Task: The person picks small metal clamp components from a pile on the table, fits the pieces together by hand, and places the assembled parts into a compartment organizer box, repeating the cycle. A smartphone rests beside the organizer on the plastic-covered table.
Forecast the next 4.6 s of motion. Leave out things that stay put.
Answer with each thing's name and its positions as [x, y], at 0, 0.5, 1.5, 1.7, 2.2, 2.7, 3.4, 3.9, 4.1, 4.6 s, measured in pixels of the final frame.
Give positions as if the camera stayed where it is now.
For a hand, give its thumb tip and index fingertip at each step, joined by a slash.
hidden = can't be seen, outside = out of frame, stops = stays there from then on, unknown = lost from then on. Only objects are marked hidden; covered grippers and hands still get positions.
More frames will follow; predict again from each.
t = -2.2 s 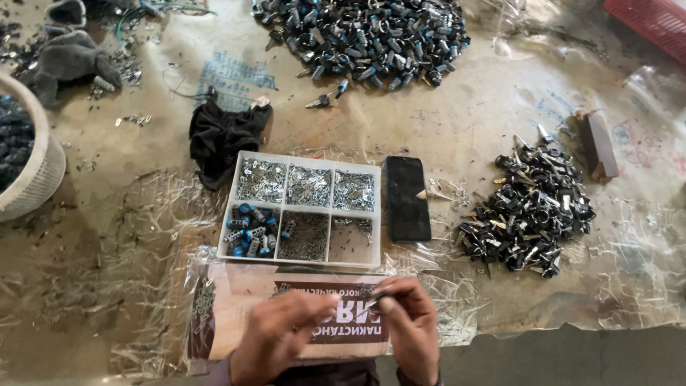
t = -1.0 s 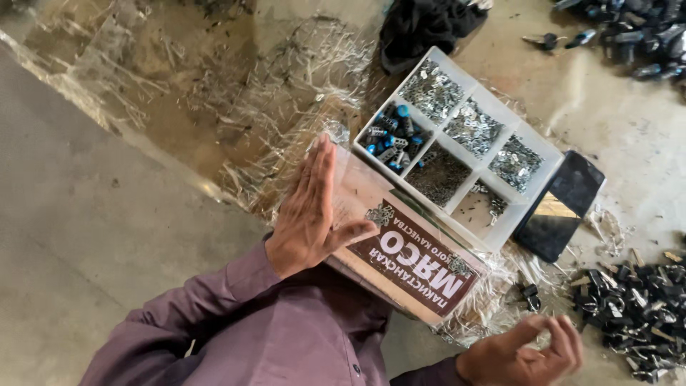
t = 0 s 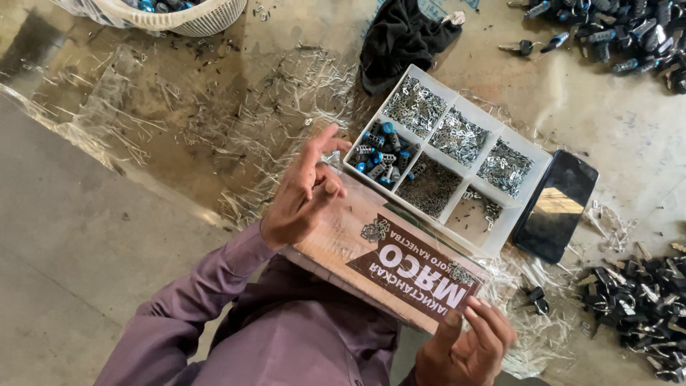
left hand: [330, 185]/[328, 124] [303, 196]/[294, 134] [321, 201]/[329, 175] [327, 205]/[333, 175] [317, 212]/[344, 181] [339, 227]/[357, 195] [431, 286]/[443, 232] [399, 267]/[421, 237] [397, 262]/[413, 232] [427, 171]/[434, 164]
right hand: [456, 310]/[468, 315] [354, 289]/[366, 288] [360, 257]/[369, 256] [363, 256]/[372, 255] [366, 259]/[375, 260] [371, 270]/[382, 271] [435, 304]/[452, 308] [440, 301]/[454, 304] [432, 301]/[444, 304] [415, 286]/[429, 287]

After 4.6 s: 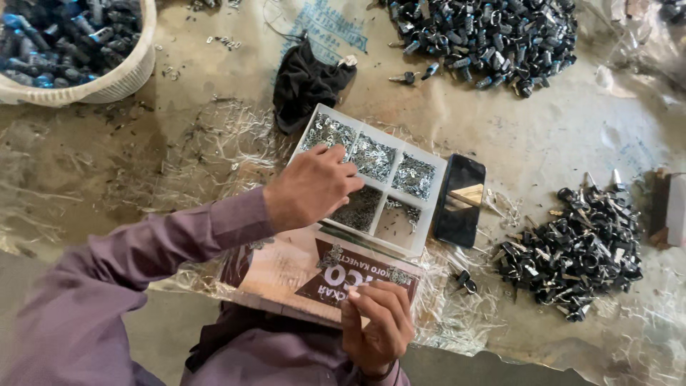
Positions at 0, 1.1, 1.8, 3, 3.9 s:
slotted metal lock cylinder with blue cap: hidden [376, 222] [297, 186] [324, 175] [327, 179]
left hand: [342, 196]/[347, 189] [349, 227]/[371, 208] [328, 190]/[327, 163] [330, 184]/[324, 161] [334, 188]/[326, 166]
right hand: [348, 296]/[357, 295] [378, 229]/[389, 211] [366, 192]/[373, 182] [344, 176]/[344, 182] [343, 178]/[346, 184]

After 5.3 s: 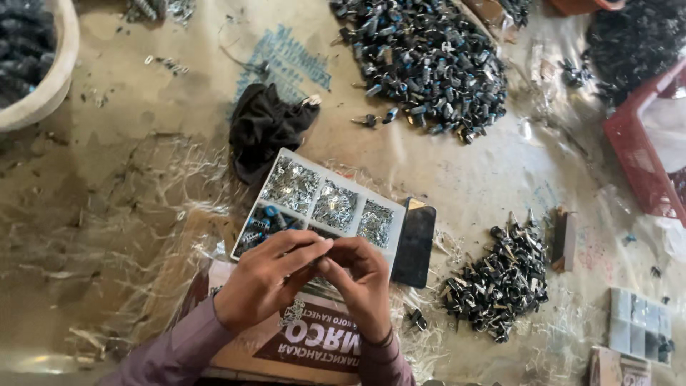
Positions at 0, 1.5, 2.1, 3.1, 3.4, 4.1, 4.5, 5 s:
slotted metal lock cylinder with blue cap: [319, 261] [315, 261] [316, 262] [314, 263] [308, 262] [308, 266] stops
left hand: [316, 269]/[326, 242] [316, 266]/[319, 244] [317, 269]/[319, 249] [314, 272]/[319, 247] [308, 270]/[312, 245] [307, 272]/[312, 251] [305, 272]/[310, 250] [304, 273]/[305, 250]
right hand: [324, 263]/[329, 247] [328, 265]/[329, 260] [332, 263]/[329, 269] [327, 264]/[335, 254] [333, 251]/[336, 244] [319, 267]/[323, 261] [328, 264]/[329, 258] [325, 267]/[334, 258]

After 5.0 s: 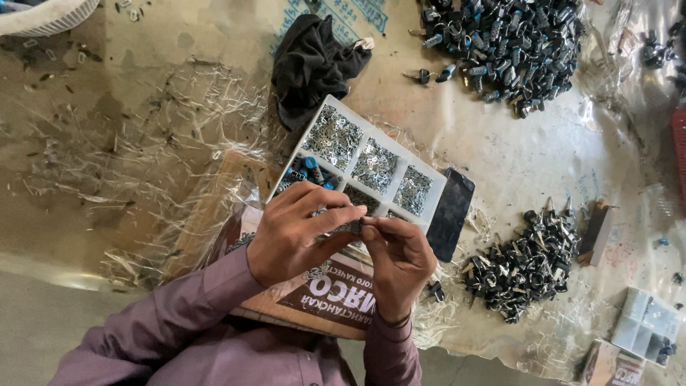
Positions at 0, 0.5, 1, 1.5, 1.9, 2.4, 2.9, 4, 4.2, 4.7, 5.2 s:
slotted metal lock cylinder with blue cap: [355, 226] [353, 228] [353, 227] [353, 229] [352, 229] [349, 232] [353, 233] [399, 283] [401, 293] [367, 292] [390, 333]
left hand: [353, 234]/[361, 210] [353, 231]/[361, 210] [351, 233]/[360, 211] [352, 233]/[360, 213] [350, 236]/[359, 212] [348, 238]/[354, 216] [350, 243]/[359, 217] [387, 298]/[411, 269] [389, 308]/[412, 280] [367, 307]/[371, 280] [383, 344]/[396, 322]
right hand: [370, 230]/[381, 221] [365, 228]/[379, 218] [367, 230]/[381, 217] [364, 230]/[381, 220] [370, 234]/[383, 220] [362, 236]/[378, 227] [365, 238]/[377, 223] [408, 278]/[400, 259] [400, 278]/[397, 264] [463, 328]/[468, 319] [356, 328]/[403, 298]

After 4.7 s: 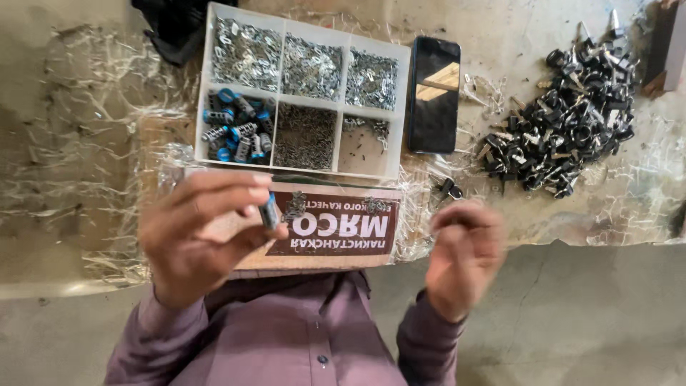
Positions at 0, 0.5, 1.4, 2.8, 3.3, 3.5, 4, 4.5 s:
slotted metal lock cylinder with blue cap: [269, 210] [339, 249] [348, 250] [254, 252] [145, 243] [189, 242] [255, 258] [266, 260]
left hand: [282, 228]/[261, 195] [340, 263]/[336, 235] [344, 263]/[351, 237] [257, 272]/[242, 240] [162, 257]/[126, 232] [197, 258]/[175, 230] [256, 275]/[245, 244] [266, 282]/[261, 245]
right hand: [439, 217]/[446, 204] [335, 255]/[375, 208] [361, 272]/[363, 269] [279, 256]/[277, 243] [210, 280]/[206, 233] [250, 286]/[240, 280] [281, 256]/[287, 254] [288, 254]/[316, 253]

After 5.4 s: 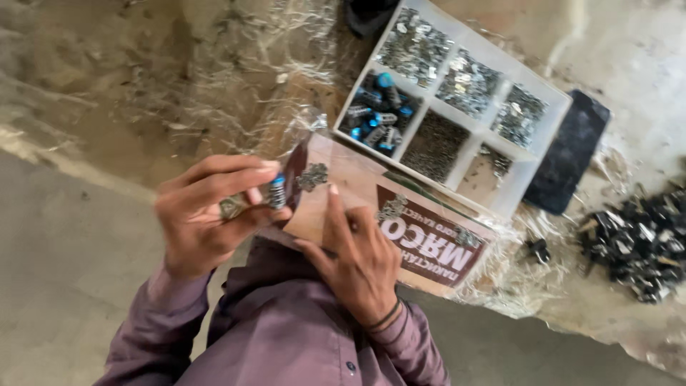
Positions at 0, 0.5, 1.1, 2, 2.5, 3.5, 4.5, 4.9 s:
slotted metal lock cylinder with blue cap: [278, 192] [409, 268] [420, 269] [410, 246] [377, 213] [434, 265] [437, 262] [441, 266]
left hand: [282, 211]/[267, 172] [395, 278]/[412, 248] [403, 284]/[421, 255] [399, 260]/[416, 229] [375, 233]/[377, 197] [415, 279]/[439, 252] [423, 276]/[446, 247] [427, 279]/[452, 251]
right hand: [301, 246]/[330, 199] [407, 288]/[413, 280] [427, 278]/[438, 275] [416, 265]/[434, 254] [385, 258]/[422, 225] [445, 280]/[455, 277] [432, 265]/[468, 248] [408, 282]/[435, 263]

